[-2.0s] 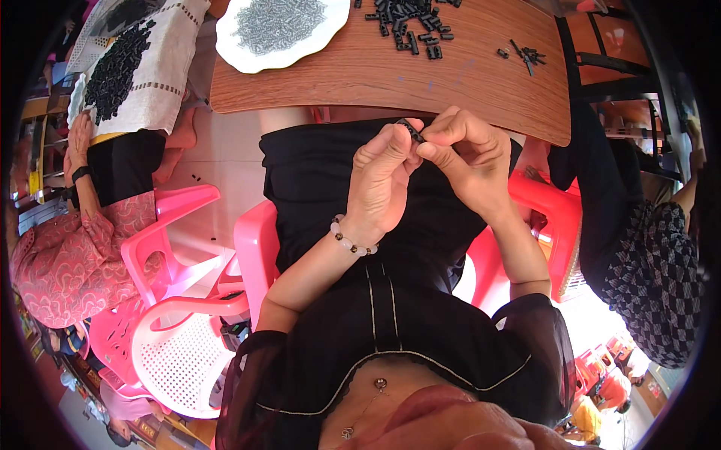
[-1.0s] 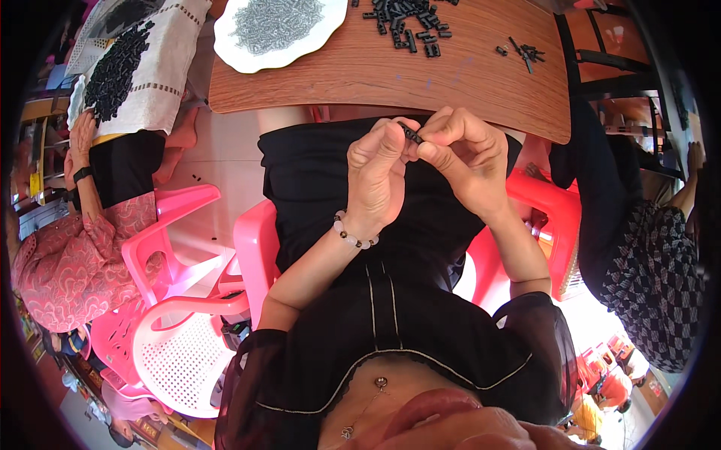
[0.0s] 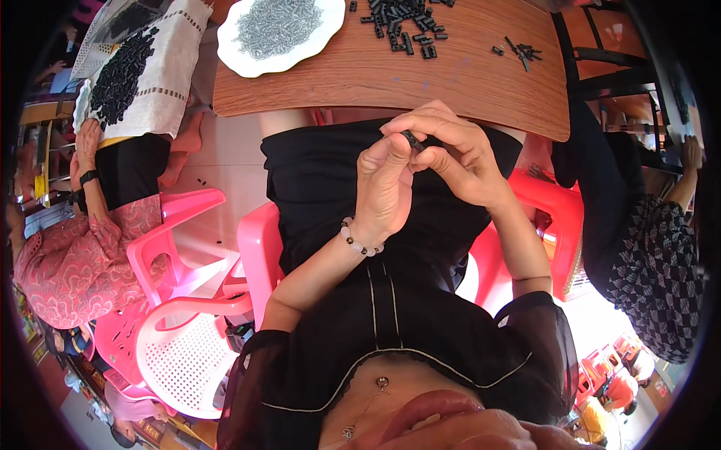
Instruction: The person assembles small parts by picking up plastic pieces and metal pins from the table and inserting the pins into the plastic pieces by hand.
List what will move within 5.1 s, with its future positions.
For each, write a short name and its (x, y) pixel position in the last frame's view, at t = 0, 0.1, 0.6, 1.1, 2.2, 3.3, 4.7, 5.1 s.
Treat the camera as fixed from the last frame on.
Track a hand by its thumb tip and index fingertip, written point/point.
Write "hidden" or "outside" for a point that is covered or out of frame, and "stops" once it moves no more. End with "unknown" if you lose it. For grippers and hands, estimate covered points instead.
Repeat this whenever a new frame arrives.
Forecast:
small black plastic assembly: (413, 142) (413, 143) (412, 143) (411, 119) hidden hidden hidden hidden
left hand: (392, 139)/(420, 138) (392, 142)/(420, 140) (394, 143)/(422, 144) (386, 116)/(411, 106) (385, 111)/(398, 108) (377, 91)/(381, 77) (342, 88)/(358, 77) (287, 33)/(292, 27)
right hand: (412, 164)/(394, 129) (413, 165)/(394, 132) (407, 161)/(395, 131) (417, 133)/(430, 107) outside (383, 83)/(378, 79) (300, 9)/(293, 2) outside

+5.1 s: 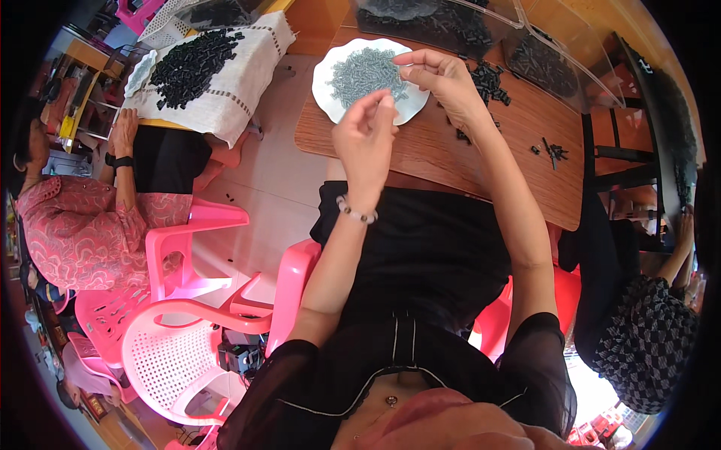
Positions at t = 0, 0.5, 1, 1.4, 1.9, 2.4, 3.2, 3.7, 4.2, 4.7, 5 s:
small black plastic piece: hidden hidden hidden (431, 134) (450, 161) (454, 170) (451, 177) (450, 179) (438, 173) stops
small metal spring pin: (402, 67) (402, 71) (393, 82) (447, 121) (468, 170) (464, 174) hidden hidden hidden hidden hidden
left hand: (390, 102)/(391, 96) (396, 84)/(393, 81) (387, 84)/(394, 89) (422, 129)/(435, 121) (440, 159)/(450, 153) (443, 168)/(452, 163) (439, 176)/(447, 170) (439, 175)/(450, 179) (428, 169)/(440, 169) stops
right hand: (404, 73)/(397, 65) (405, 77)/(398, 65) (403, 83)/(399, 78) (458, 122)/(454, 116) (473, 176)/(473, 166) (470, 182)/(473, 172) (463, 188)/(468, 176) (465, 189)/(469, 178) (567, 318)/(553, 340) (594, 315)/(577, 381) (530, 156)/(529, 147)

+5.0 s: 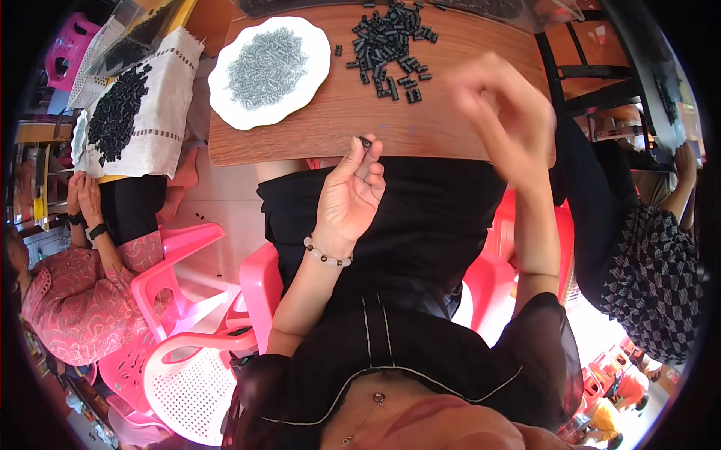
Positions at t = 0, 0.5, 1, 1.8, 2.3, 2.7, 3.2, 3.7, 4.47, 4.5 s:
small black plastic piece: (365, 143) (367, 143) (371, 144) (382, 159) (382, 164) (382, 167) (386, 177) (388, 184) stops
small black plastic piece: hidden hidden hidden (400, 171) (397, 176) (395, 178) (394, 184) (398, 193) stops
left hand: (352, 142)/(369, 138) (354, 143)/(368, 140) (355, 145)/(372, 142) (365, 162)/(386, 152) (367, 167)/(388, 156) (371, 169)/(392, 163) (382, 177)/(398, 171) (377, 187)/(398, 183) stops
right hand: (462, 102)/(457, 92) (426, 36)/(427, 31) (423, 39)/(415, 32) (405, 185)/(407, 170) (399, 191)/(406, 180) (399, 189)/(406, 182) (399, 192)/(408, 192) (401, 200)/(390, 159) (400, 204)/(384, 177) (400, 205)/(384, 174)

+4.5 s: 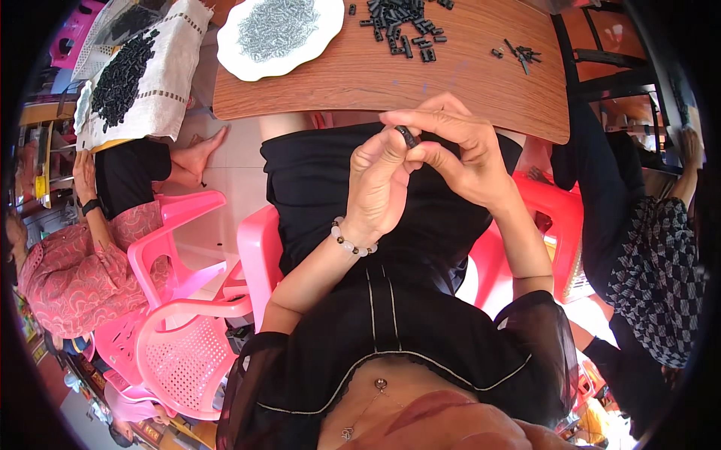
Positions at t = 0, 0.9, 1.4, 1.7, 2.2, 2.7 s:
small black plastic piece: (411, 142) (418, 126) hidden hidden hidden hidden
small black plastic piece: (446, 3) (446, 3) (446, 3) (446, 3) (449, 1) (451, 27)
left hand: (394, 141)/(415, 133) (384, 124)/(410, 113) (374, 120)/(393, 118) (375, 119)/(391, 119) (381, 120)/(391, 123) (382, 112)/(401, 112)
right hand: (412, 159)/(397, 124) (418, 137)/(429, 123) outside outside (455, 11)/outside (447, 39)/(456, 27)

